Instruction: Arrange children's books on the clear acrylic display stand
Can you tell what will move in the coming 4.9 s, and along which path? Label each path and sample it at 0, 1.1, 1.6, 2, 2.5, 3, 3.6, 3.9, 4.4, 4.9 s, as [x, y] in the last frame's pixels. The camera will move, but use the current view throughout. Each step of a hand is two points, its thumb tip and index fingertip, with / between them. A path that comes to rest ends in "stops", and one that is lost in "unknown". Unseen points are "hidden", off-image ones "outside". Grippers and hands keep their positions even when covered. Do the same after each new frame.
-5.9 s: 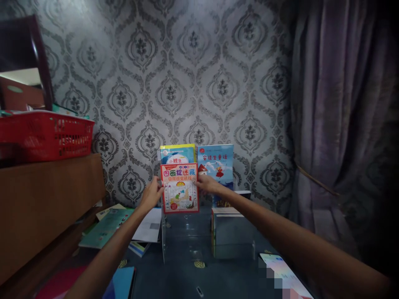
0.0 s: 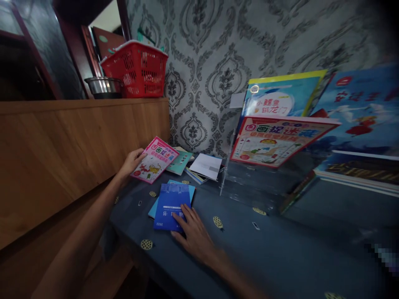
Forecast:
pink picture puzzle book with tiger and fox: [153, 160] [207, 203] [235, 236] [228, 246] [229, 246] [237, 256] [234, 247] [236, 239] [235, 234] [233, 241]
left hand: [149, 155]/[146, 159] [194, 182]/[198, 184] [218, 214]/[214, 201] [214, 224]/[216, 216] [214, 223]/[215, 220] [229, 232]/[230, 221] [233, 225]/[224, 207] [228, 222]/[223, 207] [227, 220]/[223, 207] [238, 245]/[241, 231]

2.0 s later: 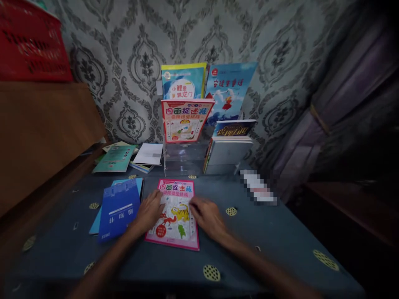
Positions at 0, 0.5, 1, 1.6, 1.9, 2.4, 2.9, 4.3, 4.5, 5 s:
pink picture puzzle book with tiger and fox: [175, 213] [176, 213] [183, 216] [180, 211] [181, 204] [180, 201] [179, 207] [179, 213] stops
left hand: [162, 202]/[164, 194] [162, 202]/[163, 198] [173, 203]/[174, 193] [177, 195]/[169, 184] [174, 194]/[169, 184] [174, 193]/[169, 184] [183, 207]/[184, 196] [161, 196]/[165, 194] [159, 189]/[164, 185] [158, 188]/[160, 177]
right hand: [190, 205]/[186, 206] [166, 192]/[164, 184] [181, 190]/[181, 181] [183, 190]/[181, 182] [185, 193]/[184, 183] [188, 211]/[181, 203] [187, 222]/[176, 210] [200, 192]/[192, 187] [195, 183]/[188, 174] [171, 186]/[162, 179]

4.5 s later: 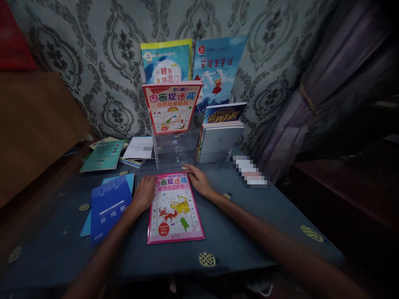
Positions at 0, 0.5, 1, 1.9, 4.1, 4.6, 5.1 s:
pink picture puzzle book with tiger and fox: [174, 207] [174, 207] [172, 206] [174, 205] [175, 205] [176, 200] [197, 190]
left hand: [152, 184]/[157, 180] [151, 184]/[152, 172] [166, 191]/[160, 177] [186, 226]/[185, 203] [158, 184]/[153, 186] [174, 190]/[171, 187] [171, 199]/[176, 194]
right hand: [188, 175]/[181, 167] [164, 180]/[154, 174] [165, 181]/[157, 178] [185, 210]/[181, 191] [198, 244]/[188, 202] [198, 246]/[189, 201] [207, 175]/[206, 177]

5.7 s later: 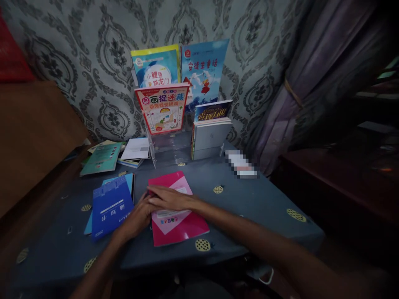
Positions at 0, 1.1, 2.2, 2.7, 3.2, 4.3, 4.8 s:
pink picture puzzle book with tiger and fox: [175, 208] [173, 210] [174, 209] [174, 202] [183, 195] outside [174, 51]
left hand: [156, 211]/[171, 206] [186, 193]/[189, 186] [172, 223]/[179, 215] [163, 223]/[173, 216] [154, 201]/[164, 194] unknown
right hand: [150, 200]/[146, 190] [182, 179]/[176, 171] [197, 233]/[183, 214] [202, 242]/[186, 216] [204, 217]/[190, 200] outside/[247, 1] [190, 53]/[189, 60]

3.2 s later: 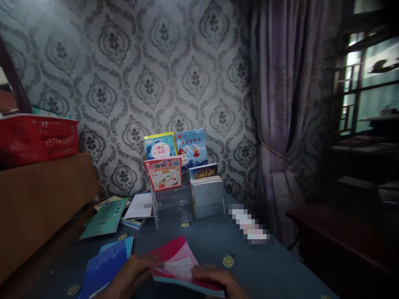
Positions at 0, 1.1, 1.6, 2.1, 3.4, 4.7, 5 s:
pink picture puzzle book with tiger and fox: [182, 265] [185, 110] [170, 139] [169, 148] [163, 152] stops
right hand: outside/[190, 273] [210, 124]/[201, 131] [181, 139]/[181, 142] [177, 145]/[176, 148] [173, 156]/[178, 160] stops

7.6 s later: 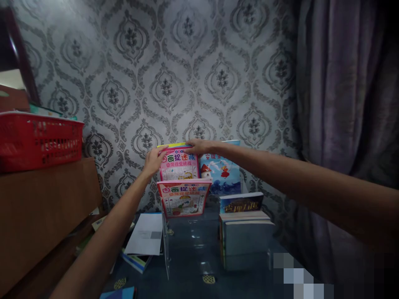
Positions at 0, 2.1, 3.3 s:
right hand: [182, 152]/[184, 154] [224, 174]/[219, 171] unknown

